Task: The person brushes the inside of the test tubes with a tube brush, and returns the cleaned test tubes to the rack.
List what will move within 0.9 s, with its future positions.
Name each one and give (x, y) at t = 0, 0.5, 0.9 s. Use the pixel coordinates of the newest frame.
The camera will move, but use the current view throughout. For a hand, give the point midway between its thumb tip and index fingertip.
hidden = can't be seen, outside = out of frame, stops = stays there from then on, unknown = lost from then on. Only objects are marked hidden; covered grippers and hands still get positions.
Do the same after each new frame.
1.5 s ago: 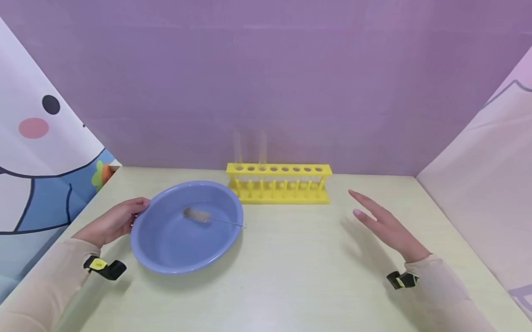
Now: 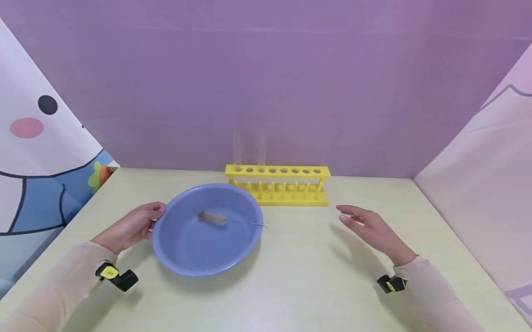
blue plastic basin: (208, 230) (220, 231) (231, 232)
wire-handled tube brush: (226, 220) (237, 221) (246, 221)
left hand: (168, 211) (179, 214) (187, 215)

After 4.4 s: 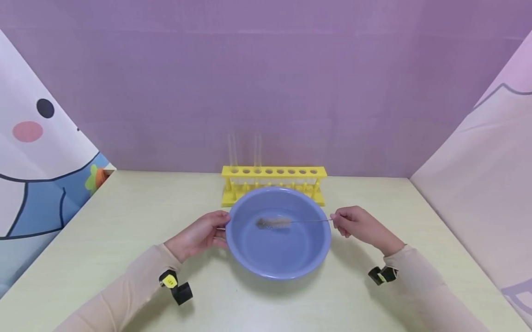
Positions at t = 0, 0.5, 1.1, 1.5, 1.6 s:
left hand: (232, 220) (214, 195) (225, 163) (233, 160) (235, 161)

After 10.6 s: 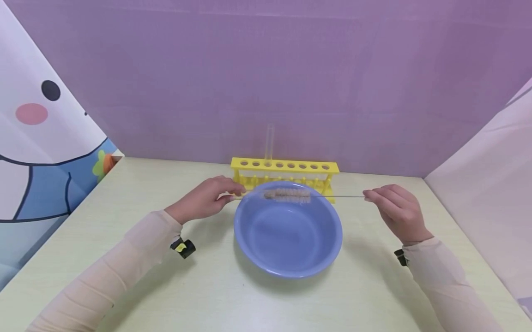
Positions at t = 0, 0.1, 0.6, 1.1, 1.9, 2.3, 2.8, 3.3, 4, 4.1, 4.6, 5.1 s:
wire-handled tube brush: (312, 196) (312, 196) (310, 195) (308, 195) (303, 195) (301, 195) (298, 195) (296, 195) (292, 196) (292, 196) (289, 196) (286, 196)
clear glass test tube: (249, 195) (249, 195) (250, 195) (251, 196) (253, 197) (253, 197) (255, 197) (256, 197) stops
left hand: (238, 196) (238, 196) (240, 196) (241, 198) (243, 199) (244, 199) (244, 199) (245, 199) (247, 199) stops
right hand: (369, 194) (369, 194) (367, 192) (364, 192) (356, 193) (353, 193) (350, 195) (347, 195) (342, 196) (341, 197) (341, 196) (337, 199)

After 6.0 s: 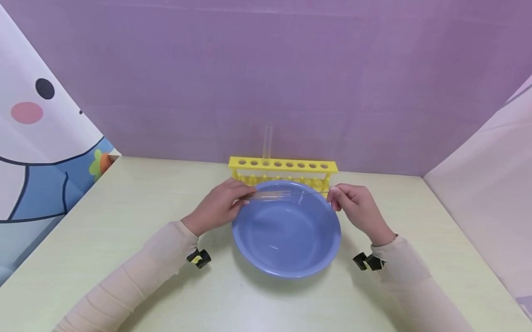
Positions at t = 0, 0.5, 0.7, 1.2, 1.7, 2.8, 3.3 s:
wire-handled tube brush: (281, 195) (279, 195) (280, 194) (276, 194) (274, 195) (267, 197) (267, 197)
clear glass test tube: (260, 196) (264, 196) (266, 195) (269, 195) (272, 195) (278, 196) (279, 197)
left hand: (250, 197) (254, 198) (256, 196) (257, 195) (260, 196) (267, 199) (268, 200)
right hand: (329, 197) (328, 199) (329, 198) (324, 198) (321, 198) (313, 201) (312, 200)

